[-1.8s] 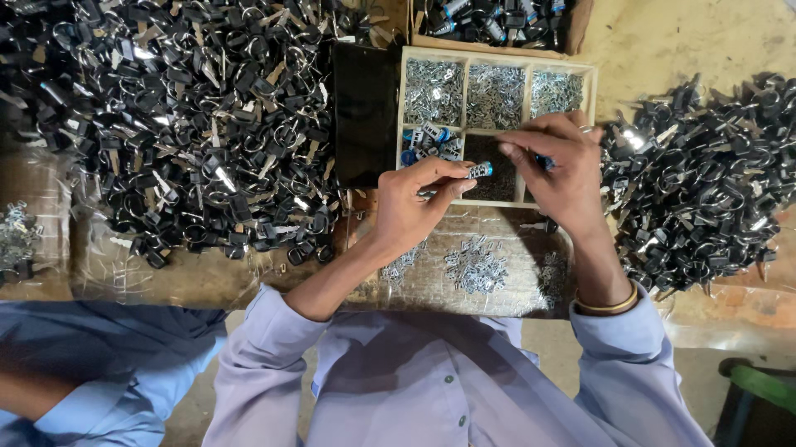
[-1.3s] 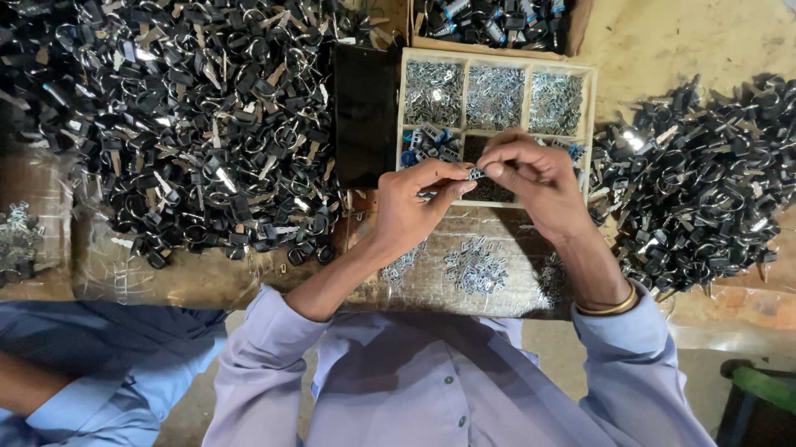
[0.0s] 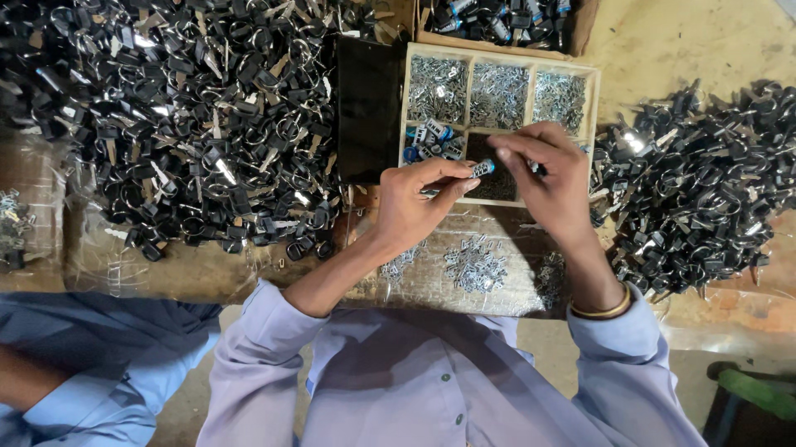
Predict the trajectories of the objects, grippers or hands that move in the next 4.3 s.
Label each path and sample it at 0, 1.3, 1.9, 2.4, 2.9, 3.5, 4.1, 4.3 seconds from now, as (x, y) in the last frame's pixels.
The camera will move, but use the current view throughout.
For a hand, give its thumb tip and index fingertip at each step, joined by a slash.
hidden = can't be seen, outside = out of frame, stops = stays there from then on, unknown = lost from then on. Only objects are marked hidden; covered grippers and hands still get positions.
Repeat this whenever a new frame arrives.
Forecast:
silver lock cylinder with blue cap: (481, 168) (484, 170) (479, 173) (487, 171) (485, 216) (460, 322) (461, 315) (463, 313)
left hand: (471, 181)/(469, 168) (471, 182)/(472, 168) (470, 184)/(470, 170) (475, 184)/(476, 171) (470, 230)/(465, 217) (454, 331)/(451, 313) (456, 325)/(455, 310) (456, 324)/(454, 309)
right hand: (495, 160)/(489, 149) (499, 168)/(495, 156) (495, 176)/(490, 162) (526, 161)/(525, 145) (553, 244)/(562, 229) (525, 322)/(546, 300) (524, 323)/(533, 313) (528, 322)/(534, 317)

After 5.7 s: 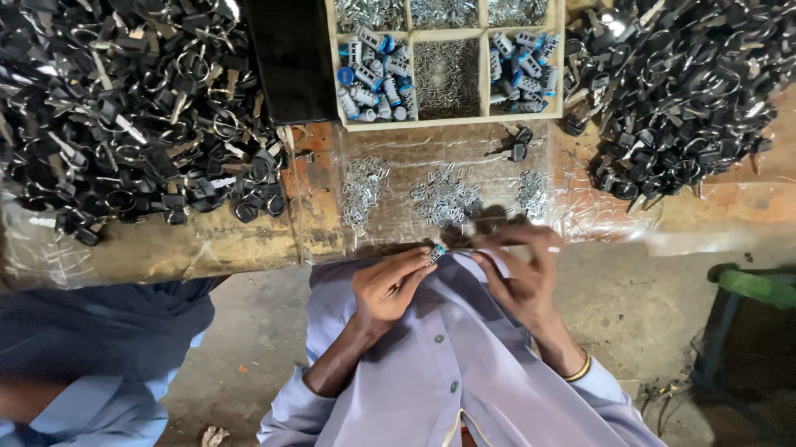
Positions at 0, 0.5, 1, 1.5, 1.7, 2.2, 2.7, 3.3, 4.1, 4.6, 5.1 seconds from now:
silver lock cylinder with blue cap: (435, 253) (426, 249) (423, 250) (404, 258) (404, 257) (403, 251) (410, 251) (427, 256) (417, 251) (399, 254) (396, 251)
left hand: (428, 265)/(423, 255) (421, 261)/(415, 248) (419, 262)/(412, 251) (398, 268)/(393, 258) (399, 268)/(393, 257) (399, 265)/(390, 253) (407, 265)/(398, 252) (421, 266)/(415, 256) (412, 263)/(403, 251) (394, 265)/(385, 254) (391, 263)/(382, 251)
right hand: (469, 260)/(474, 238) (469, 254)/(474, 249) (437, 256)/(453, 240) (429, 269)/(429, 245) (439, 265)/(433, 257) (423, 264)/(427, 237) (426, 263)/(425, 255) (485, 249)/(501, 226) (426, 263)/(430, 253) (417, 252)/(416, 230) (429, 270)/(422, 265)

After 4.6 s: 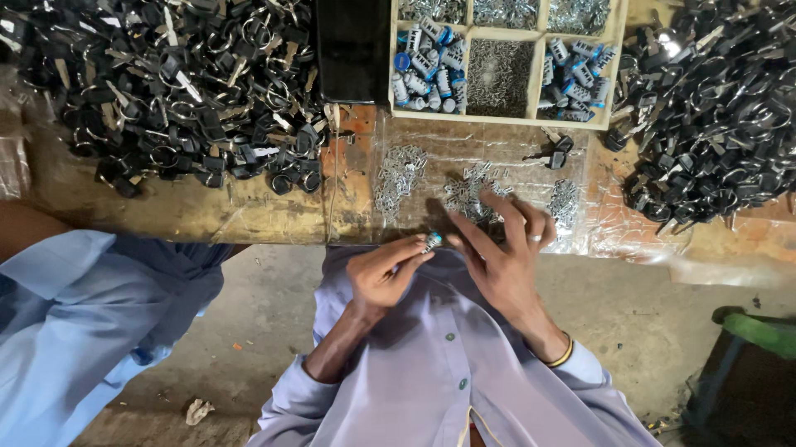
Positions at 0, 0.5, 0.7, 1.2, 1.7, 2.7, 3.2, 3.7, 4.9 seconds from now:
silver lock cylinder with blue cap: (432, 242) (428, 239) (429, 239) (428, 241) (389, 238) (414, 238) (423, 239) (445, 261) (504, 360)
black-headed keys on ring: (556, 153) (556, 153) (556, 153) (556, 153) (556, 153) (556, 153) (556, 153) (558, 159) (505, 312)
left hand: (425, 254)/(418, 241) (421, 251)/(415, 238) (422, 254)/(417, 238) (409, 255)/(417, 244) (379, 252)/(376, 239) (407, 252)/(401, 237) (411, 255)/(412, 248) (441, 265)/(442, 251) (454, 322)/(445, 299)
right hand: (450, 243)/(454, 220) (460, 262)/(455, 256) (449, 257)/(449, 246) (433, 260)/(435, 243) (411, 226)/(418, 193) (439, 256)/(438, 248) (426, 261)/(433, 234) (549, 178)/(566, 154) (522, 331)/(514, 326)

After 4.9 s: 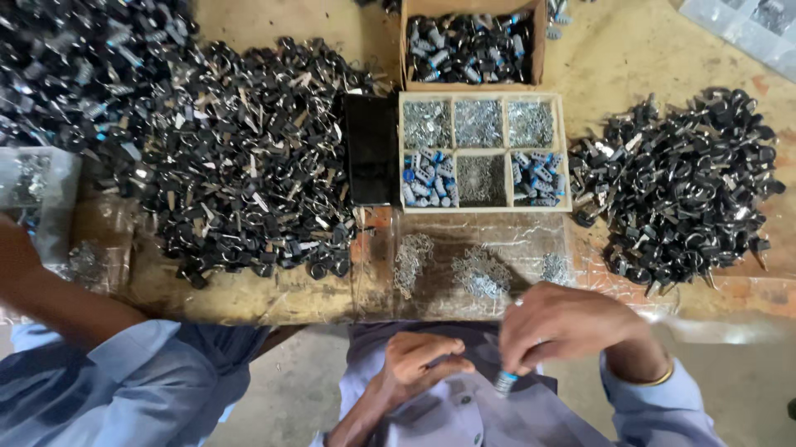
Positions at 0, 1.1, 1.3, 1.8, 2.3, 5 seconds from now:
black-headed keys on ring: (585, 217) (585, 217) (585, 217) (585, 217) (585, 217) (601, 214)
left hand: (466, 369)/(456, 347) (342, 282)/(338, 283) (300, 284)/(299, 284) (112, 295)/(124, 282) outside (268, 294)/(259, 292)
right hand: (517, 358)/(509, 353) (477, 377)/(467, 360) (468, 354)/(466, 330) (466, 334)/(466, 312) (487, 327)/(486, 307) (623, 228)/(620, 211)

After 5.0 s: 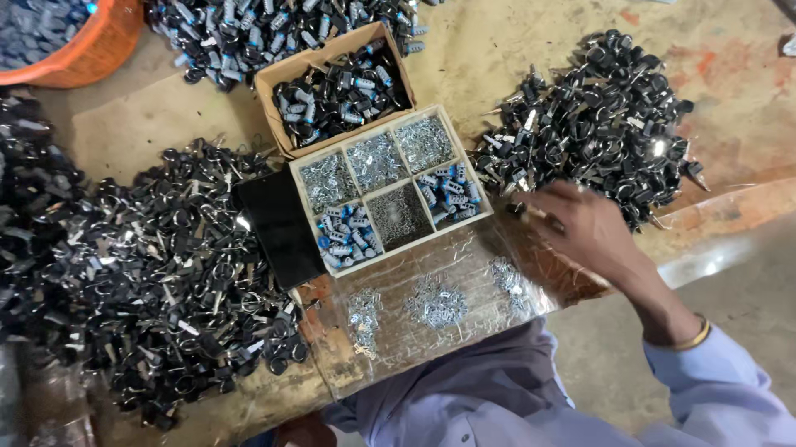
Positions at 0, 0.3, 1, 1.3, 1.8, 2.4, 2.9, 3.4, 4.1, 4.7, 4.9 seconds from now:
black-headed keys on ring: (519, 209) (515, 208) (505, 225) (479, 235) (470, 242) (459, 250) stops
silver lock cylinder with blue cap: hidden hidden hidden (447, 178) (336, 253) (353, 236) (357, 231) (359, 232) (355, 241) (354, 244) (354, 235)
left hand: (231, 414)/(222, 415) (320, 412)/(305, 409) (450, 182)/(451, 172) (451, 181)/(442, 172) (347, 259)/(335, 239) (358, 245)/(349, 229) (357, 242)/(349, 227) (356, 245)/(350, 233) (355, 249)/(349, 239) stops
right hand: (528, 230)/(520, 213) (533, 210)/(523, 196) (509, 242)/(515, 226) (476, 256)/(471, 238) (418, 257)/(415, 247) (380, 220)/(376, 210) (383, 215)/(380, 206) (378, 215)/(382, 207) (367, 235)/(356, 230) (364, 236)/(353, 231) (375, 224)/(369, 216)

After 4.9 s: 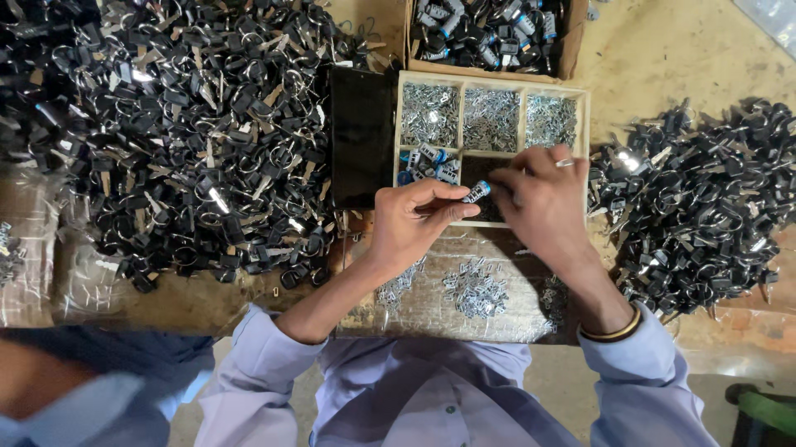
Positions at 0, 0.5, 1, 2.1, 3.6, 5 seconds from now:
right hand: (494, 190)/(494, 179) (500, 185)/(503, 177) (498, 186)/(503, 179) (490, 195)/(486, 179) (483, 205)/(476, 190) (489, 199)/(491, 186)

